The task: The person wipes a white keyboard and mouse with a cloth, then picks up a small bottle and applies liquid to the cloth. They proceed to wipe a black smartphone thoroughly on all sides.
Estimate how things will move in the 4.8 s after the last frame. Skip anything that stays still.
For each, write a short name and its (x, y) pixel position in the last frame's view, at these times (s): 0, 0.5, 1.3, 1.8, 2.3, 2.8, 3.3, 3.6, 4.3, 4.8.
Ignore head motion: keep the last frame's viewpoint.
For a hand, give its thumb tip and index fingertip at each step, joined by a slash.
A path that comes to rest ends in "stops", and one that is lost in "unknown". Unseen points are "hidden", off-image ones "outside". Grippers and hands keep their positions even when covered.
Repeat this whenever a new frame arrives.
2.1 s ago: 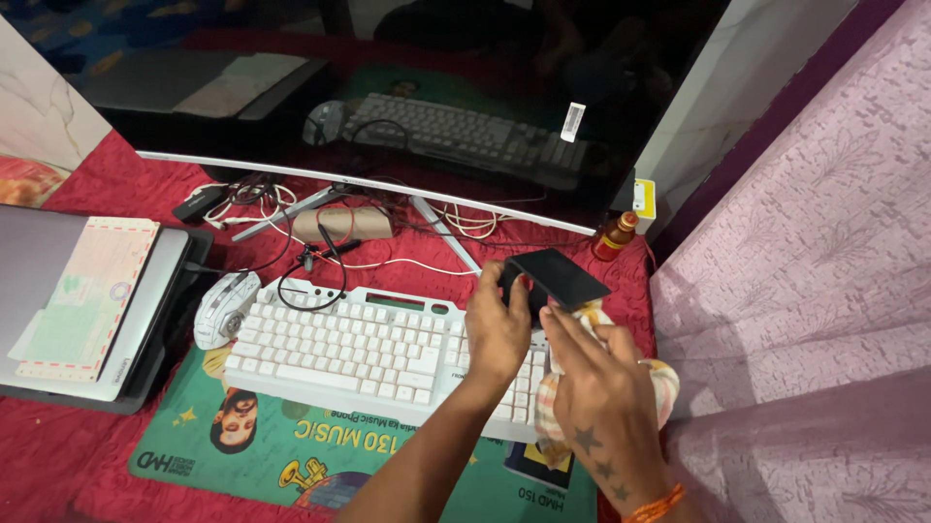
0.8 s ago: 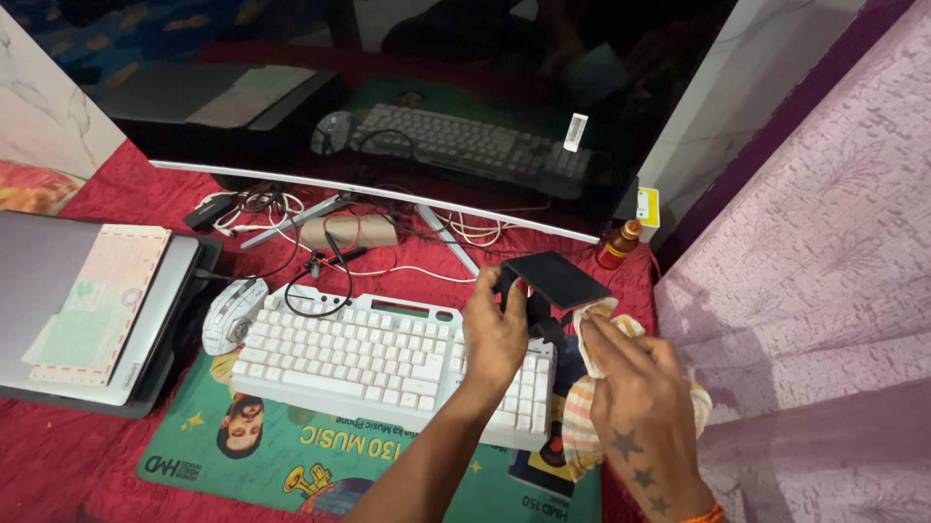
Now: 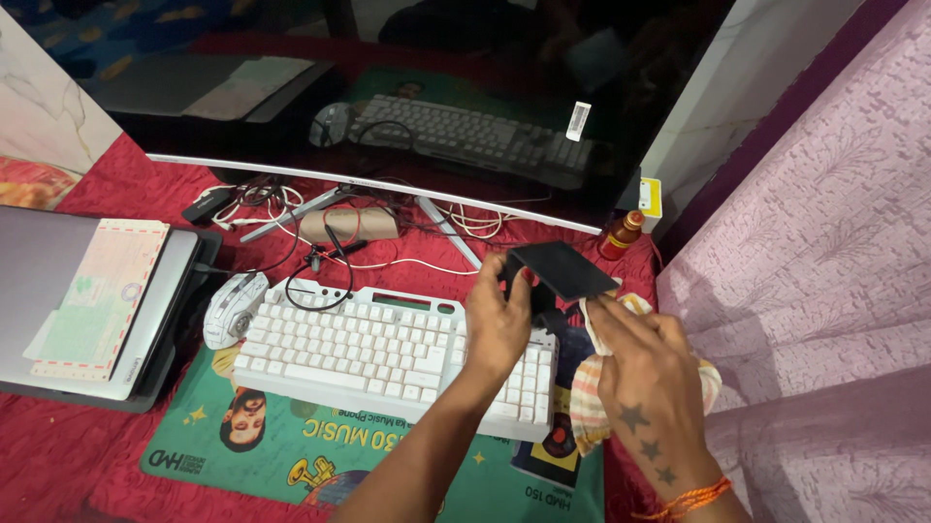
black plastic phone stand: (556, 276) (550, 274) (553, 273) (555, 274) (560, 277) (556, 279) (556, 280) (557, 281) (555, 284) (552, 309)
orange and white striped cloth: (618, 372) (614, 373) (620, 371) (609, 369) (613, 374) (609, 380) (619, 377) (620, 379) (599, 395) (637, 377)
left hand: (523, 269)/(521, 262) (520, 267)/(516, 263) (524, 266)/(522, 261) (524, 268)/(521, 265) (527, 271)/(524, 266) (526, 271)/(524, 266) (526, 273)/(525, 270) (526, 274)/(524, 271) (524, 277)/(524, 271) (520, 296)/(517, 283)
right hand: (616, 350)/(594, 299) (604, 349)/(583, 305) (611, 351)/(585, 304) (599, 344)/(576, 304) (608, 351)/(586, 303) (609, 357)/(581, 312) (621, 356)/(594, 308) (622, 358)/(596, 311) (612, 362)/(595, 323) (663, 337)/(660, 295)

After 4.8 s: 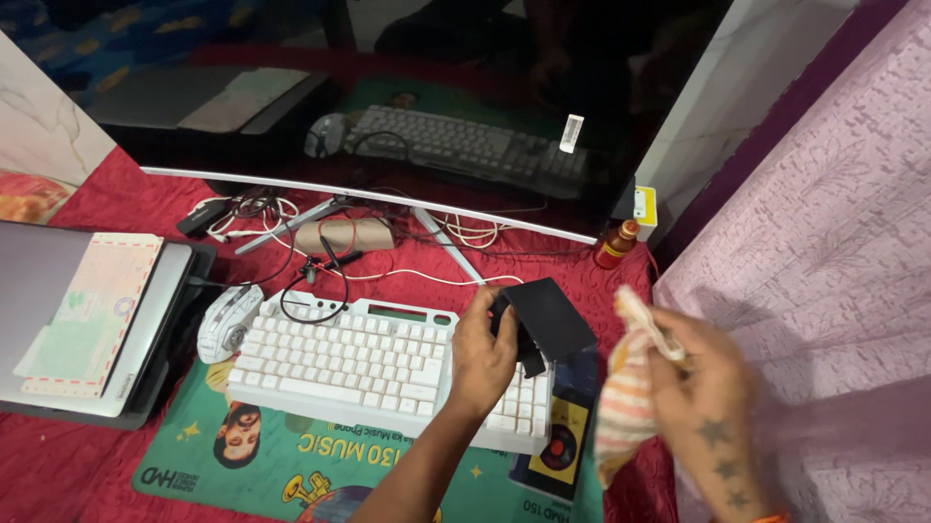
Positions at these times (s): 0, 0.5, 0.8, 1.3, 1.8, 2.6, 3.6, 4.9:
black plastic phone stand: (543, 321) (534, 319) (536, 321) (542, 322) (551, 337) (562, 346) (556, 375) (550, 335)
orange and white striped cloth: (628, 389) (589, 390) (599, 386) (587, 402) (607, 389) (614, 371) (609, 411) (616, 413)
left hand: (511, 308)/(508, 296) (508, 306)/(510, 290) (509, 306)/(510, 294) (512, 307)/(509, 292) (520, 316)/(519, 301) (532, 319)/(537, 306) (549, 350)/(510, 279) (528, 294)/(534, 293)
right hand: (653, 349)/(650, 307) (599, 380)/(562, 334) (602, 377)/(577, 331) (595, 402)/(558, 346) (613, 387)/(574, 337) (612, 357)/(579, 308) (591, 362)/(597, 344) (597, 380)/(630, 382)

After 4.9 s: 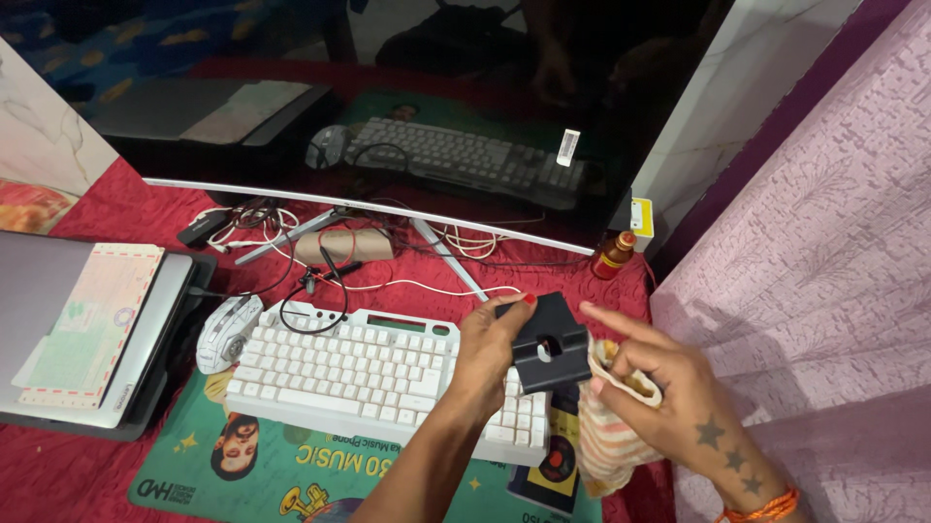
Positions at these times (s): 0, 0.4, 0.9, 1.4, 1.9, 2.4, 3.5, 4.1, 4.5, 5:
black plastic phone stand: (550, 343) (545, 335) (542, 332) (542, 329) (547, 329) (545, 331) (552, 331) (558, 351) (565, 355) (575, 363)
orange and white striped cloth: (615, 421) (610, 391) (586, 424) (579, 420) (588, 420) (568, 429) (546, 440) (582, 420) (567, 428) (572, 432)
left hand: (528, 302)/(533, 301) (518, 296)/(523, 290) (521, 291)/(520, 287) (523, 289)/(520, 283) (522, 288)/(522, 284) (525, 290)/(523, 285) (534, 300)/(528, 295) (541, 303)/(540, 302) (554, 307)/(557, 304) (572, 318)/(576, 312)
right hand: (596, 388)/(630, 390) (622, 365)/(630, 352) (612, 366)/(580, 331) (603, 369)/(569, 337) (626, 362)/(592, 326) (614, 389)/(585, 347) (580, 411)/(551, 371) (639, 368)/(611, 337) (594, 381)/(561, 370) (598, 389)/(569, 380)

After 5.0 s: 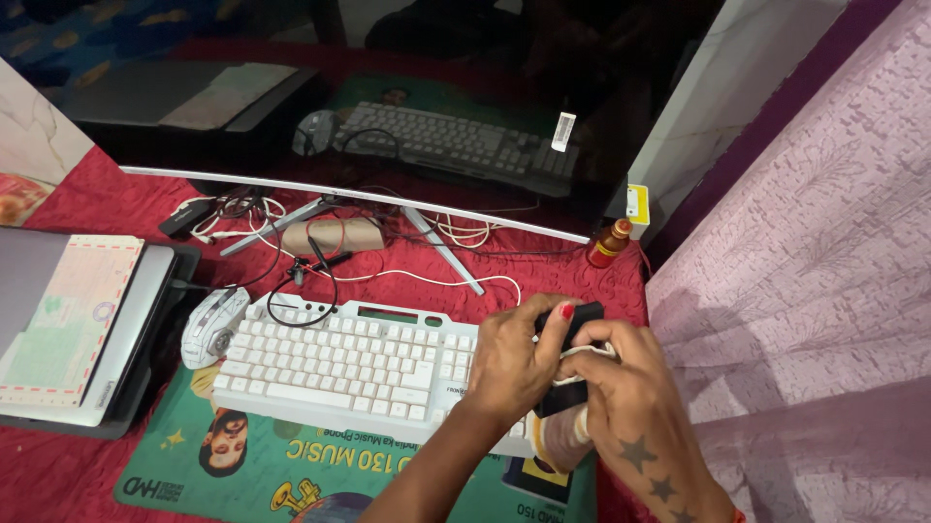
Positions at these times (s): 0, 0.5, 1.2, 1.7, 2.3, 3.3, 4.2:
black plastic phone stand: (569, 353) (572, 355) (579, 358) (575, 363) (550, 344) (546, 337) (555, 345)
left hand: (566, 308)/(570, 302) (567, 304)/(576, 298) (578, 308)/(583, 303) (579, 316)/(580, 309) (531, 286)/(536, 289) (511, 276)/(528, 283) (535, 302)/(544, 292)
right hand: (592, 379)/(563, 371) (613, 374)/(581, 366) (627, 374)/(601, 368) (633, 375)/(609, 366) (628, 379)/(603, 334) (615, 370)/(592, 327) (585, 401)/(562, 373)

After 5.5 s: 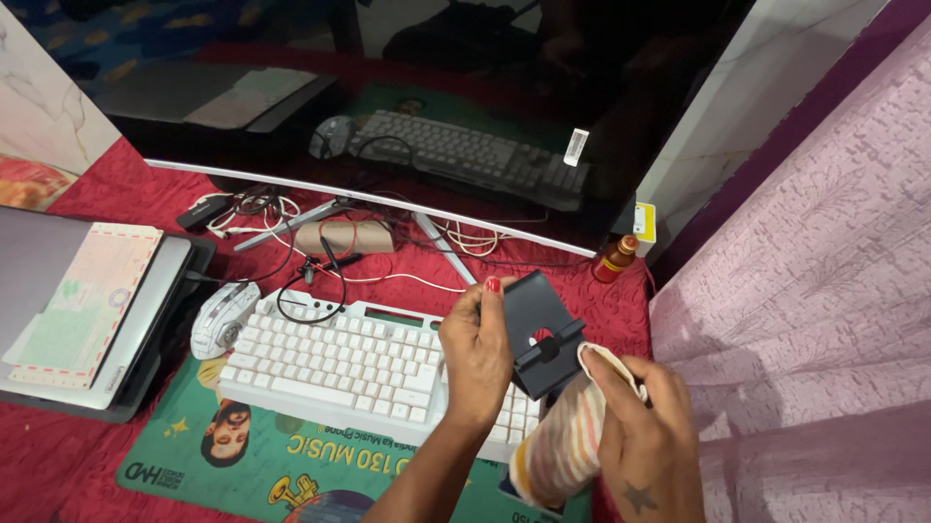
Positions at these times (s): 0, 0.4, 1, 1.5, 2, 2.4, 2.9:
black plastic phone stand: (538, 333) (540, 328) (566, 361) (533, 343) (530, 334) (517, 334) (518, 344)
orange and white striped cloth: (567, 430) (532, 441) (599, 389) (572, 431) (571, 433) (568, 432) (558, 425)
left hand: (492, 286)/(516, 287) (486, 287)/(511, 289) (531, 315)/(549, 322) (491, 298)/(531, 308) (484, 292)/(525, 303) (471, 294)/(511, 300) (479, 299)/(517, 307)
right hand: (611, 397)/(591, 353) (575, 422)/(549, 379) (527, 413)/(599, 316) (584, 413)/(573, 359) (601, 407)/(580, 352) (594, 412)/(569, 356) (584, 400)/(548, 341)

